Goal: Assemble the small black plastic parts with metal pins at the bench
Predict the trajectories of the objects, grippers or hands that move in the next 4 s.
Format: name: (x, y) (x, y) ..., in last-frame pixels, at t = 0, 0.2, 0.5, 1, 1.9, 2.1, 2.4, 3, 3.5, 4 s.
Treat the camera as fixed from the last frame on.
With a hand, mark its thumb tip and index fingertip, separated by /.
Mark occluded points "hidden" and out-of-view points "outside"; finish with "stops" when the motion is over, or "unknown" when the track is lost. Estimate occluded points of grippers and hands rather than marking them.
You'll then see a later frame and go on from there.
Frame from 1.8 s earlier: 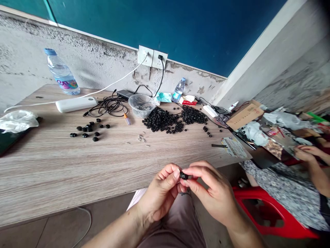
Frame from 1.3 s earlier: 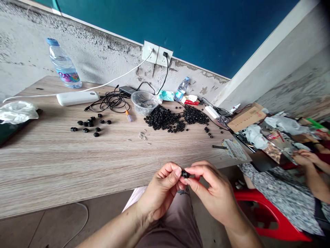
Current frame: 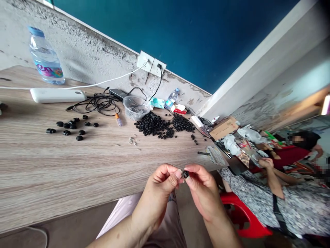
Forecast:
small black plastic part: (185, 174) (187, 174) (188, 175) (187, 175) (183, 183) (182, 181) (179, 182) (178, 179) (174, 180) (185, 186)
left hand: (182, 172)/(180, 179) (183, 173)/(181, 179) (185, 174)/(183, 180) (185, 173)/(182, 179) (182, 179)/(180, 184) (180, 178)/(178, 184) (178, 176)/(177, 181) (176, 174)/(177, 181) (173, 173)/(172, 178) (181, 177)/(181, 181)
right hand: (187, 178)/(188, 171) (188, 179)/(188, 172) (190, 180)/(190, 173) (189, 180)/(189, 175) (184, 187)/(186, 184) (183, 186)/(185, 183) (179, 186)/(181, 183) (180, 184)/(179, 179) (178, 186)/(175, 178) (186, 188)/(185, 179)

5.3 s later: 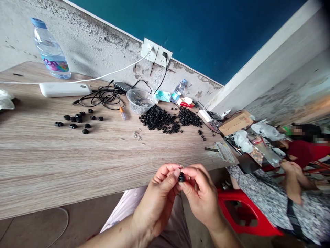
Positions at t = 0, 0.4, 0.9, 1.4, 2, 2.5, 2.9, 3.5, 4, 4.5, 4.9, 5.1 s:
small black plastic part: (181, 178) (179, 178) (180, 177) (181, 181) (193, 180) (190, 181) (191, 181) (192, 180) (193, 182) stops
left hand: (179, 171)/(179, 170) (176, 170)/(176, 167) (175, 171)/(178, 169) (177, 172)/(178, 173) (184, 177)/(190, 172) (187, 182)/(191, 181) (187, 181)/(193, 178) (186, 182)/(192, 180) (188, 183)/(195, 183) (188, 186)/(198, 185) (189, 188)/(196, 186) (190, 189)/(195, 186)
right hand: (182, 180)/(180, 174) (181, 182)/(179, 175) (181, 180)/(179, 173) (184, 185)/(181, 175) (194, 179)/(186, 176) (191, 181)/(184, 178) (193, 182)/(187, 175) (193, 182)/(186, 175) (194, 185)/(187, 177) stops

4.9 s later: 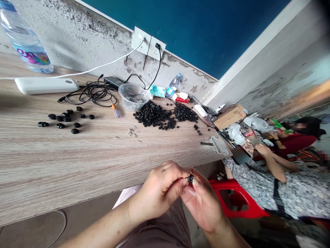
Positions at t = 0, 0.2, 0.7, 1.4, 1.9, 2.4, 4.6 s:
small black plastic part: (190, 178) (190, 179) (195, 183) (194, 184) (194, 180) (194, 170) (162, 135)
left hand: (186, 184)/(193, 182) (187, 185)/(193, 182) (195, 189)/(203, 181) (193, 192)/(198, 185) (189, 189)/(201, 174) (183, 169)/(186, 165) (79, 171)/(87, 166)
right hand: (193, 180)/(187, 173) (193, 178)/(186, 174) (199, 183)/(191, 178) (199, 189)/(190, 184) (198, 181)/(193, 176) (193, 173)/(194, 167) (163, 137)/(162, 134)

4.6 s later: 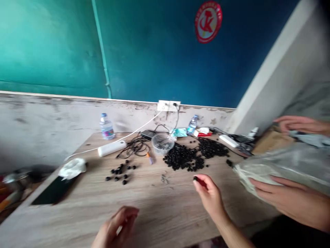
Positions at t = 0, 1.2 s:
small black plastic part: (195, 178) (160, 184)
left hand: (134, 220)/(138, 216) (149, 236)/(158, 229)
right hand: (196, 181)/(195, 178) (160, 184)/(159, 183)

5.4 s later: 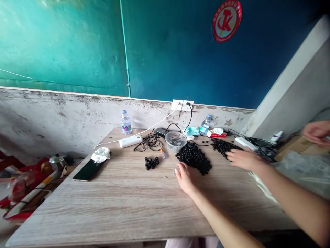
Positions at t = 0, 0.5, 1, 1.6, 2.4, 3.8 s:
bunch of small metal pins: hidden hidden (183, 189) (192, 198) (189, 203) (189, 203)
right hand: (176, 170)/(175, 166) (172, 176)/(169, 178) (186, 173)/(182, 173) (195, 184)/(189, 183) (199, 170)/(194, 173) (206, 237)/(190, 224)

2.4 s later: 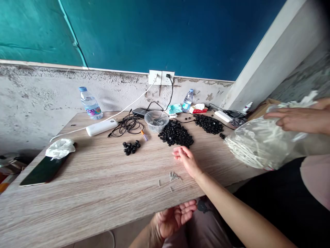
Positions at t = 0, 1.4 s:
left hand: (184, 198)/(194, 202) (182, 197)/(185, 196)
right hand: (179, 148)/(175, 151) (187, 203)/(173, 197)

